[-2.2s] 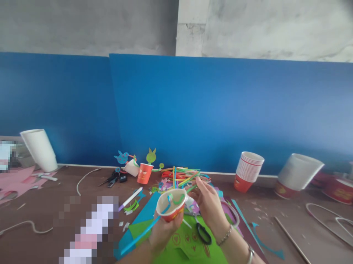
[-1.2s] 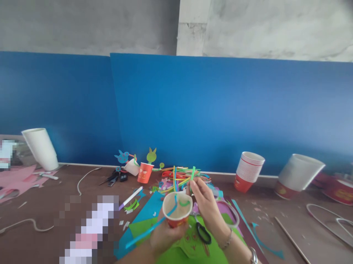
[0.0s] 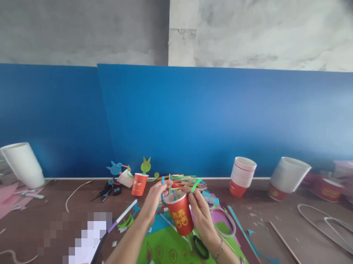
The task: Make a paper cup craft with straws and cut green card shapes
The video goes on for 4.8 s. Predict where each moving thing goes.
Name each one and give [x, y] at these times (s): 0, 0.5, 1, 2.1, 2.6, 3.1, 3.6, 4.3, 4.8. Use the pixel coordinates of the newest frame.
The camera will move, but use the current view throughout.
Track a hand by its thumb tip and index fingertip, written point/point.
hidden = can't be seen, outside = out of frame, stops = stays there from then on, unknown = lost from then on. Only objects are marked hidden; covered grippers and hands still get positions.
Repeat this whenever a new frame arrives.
red paper cup fitted with straws: [180, 213] [178, 205] [179, 215] [174, 204] [174, 216] [175, 203] [175, 191] [184, 204] [184, 194]
green bendy straw: [195, 186] [192, 189] [200, 193] [197, 183] [188, 202] [198, 182] [198, 183] [204, 194] [206, 179]
blue bendy straw: [163, 188] [161, 191] [160, 188] [163, 176] [175, 182] [162, 176] [164, 192] [171, 198] [161, 187]
left hand: [169, 184]/[172, 185] [179, 193]/[176, 191] [176, 191]/[176, 191] [177, 197]/[179, 193] [178, 219]/[182, 208] [178, 204]/[179, 190] [182, 205]/[170, 173] [194, 221]/[184, 185] [180, 197]/[179, 188]
right hand: [188, 195]/[184, 190] [175, 211]/[180, 188] [176, 204]/[179, 191] [193, 188]/[191, 199] [184, 209]/[197, 220] [192, 188]/[190, 193] [191, 190]/[189, 190] [187, 203]/[189, 200] [180, 200]/[183, 186]

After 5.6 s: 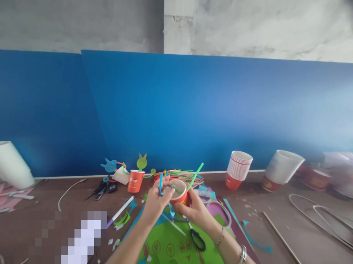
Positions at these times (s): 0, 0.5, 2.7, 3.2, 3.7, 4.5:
red paper cup fitted with straws: [179, 195] [178, 204] [173, 220] [179, 230] [181, 218] [174, 223]
green bendy straw: [195, 176] [193, 183] [178, 203] [180, 202] [184, 206] hidden
blue bendy straw: [161, 184] [159, 188] hidden [174, 203] [173, 207] [169, 218]
right hand: [174, 203]/[175, 188] [173, 207]/[171, 193] [179, 196]/[179, 203] [179, 192]/[176, 203] [179, 194]/[179, 195] [180, 206]/[178, 215]

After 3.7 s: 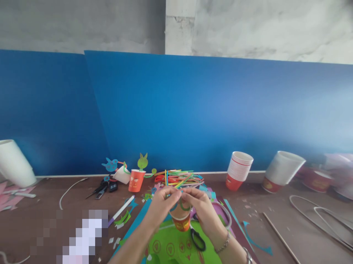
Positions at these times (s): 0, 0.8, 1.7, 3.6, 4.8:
red paper cup fitted with straws: [181, 218] [175, 223] [174, 194] hidden [150, 190]
green bendy straw: [184, 206] hidden [186, 174] hidden [130, 166]
blue bendy straw: [173, 207] [170, 217] [160, 176] hidden [140, 177]
left hand: [179, 189]/[180, 199] [181, 200]/[177, 206] [178, 191]/[162, 171] unknown
right hand: [180, 193]/[179, 195] [181, 206]/[178, 215] [177, 204]/[179, 181] [191, 199]/[187, 204] [205, 234]/[193, 214]

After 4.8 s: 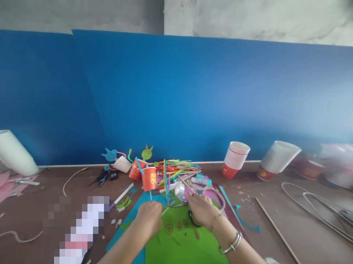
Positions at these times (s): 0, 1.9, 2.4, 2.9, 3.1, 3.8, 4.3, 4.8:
green card with red drawings: [172, 227] [158, 211] [162, 228] [165, 242] [164, 240] [165, 231] [164, 225] [161, 234]
black-handled scissors: [192, 216] [195, 202] [208, 221] [194, 220] [190, 217] [195, 205] [188, 215] [187, 218]
left hand: [154, 218]/[158, 216] [156, 197]/[158, 191] [161, 207]/[165, 202] [168, 207]/[180, 193] [165, 212]/[179, 199] [161, 201]/[168, 184] [160, 196]/[164, 185] [170, 202]/[168, 200]
right hand: [199, 216]/[189, 199] [191, 199]/[187, 197] [195, 211]/[197, 216] [191, 221]/[185, 212] [195, 219]/[186, 211] [188, 200]/[186, 192] [180, 212]/[181, 201] [182, 217]/[183, 207]

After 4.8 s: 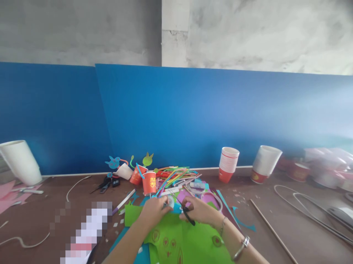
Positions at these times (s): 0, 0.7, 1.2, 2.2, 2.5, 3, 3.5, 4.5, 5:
green card with red drawings: [163, 234] [166, 189] [163, 193] [140, 197] [140, 198] [139, 200] [139, 201] [141, 198] [141, 197]
black-handled scissors: [186, 213] [196, 183] [192, 189] [176, 214] [177, 214] [178, 214] stops
left hand: [171, 206]/[168, 204] [184, 209]/[180, 225] [179, 218]/[174, 225] [165, 201]/[169, 209] [165, 198]/[165, 221] [166, 201]/[171, 215] [166, 200]/[167, 222] unknown
right hand: [182, 218]/[183, 209] [189, 189]/[191, 182] [183, 191]/[188, 186] [173, 221]/[170, 222] [173, 220]/[171, 222] [172, 219]/[171, 222] [173, 218]/[171, 221] [173, 216]/[174, 218] [174, 216]/[175, 218]

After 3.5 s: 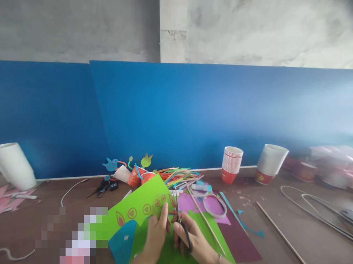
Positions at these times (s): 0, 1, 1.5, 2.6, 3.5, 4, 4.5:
green card with red drawings: [138, 205] [139, 203] [140, 201] [140, 198] [141, 195] [143, 193] [145, 193]

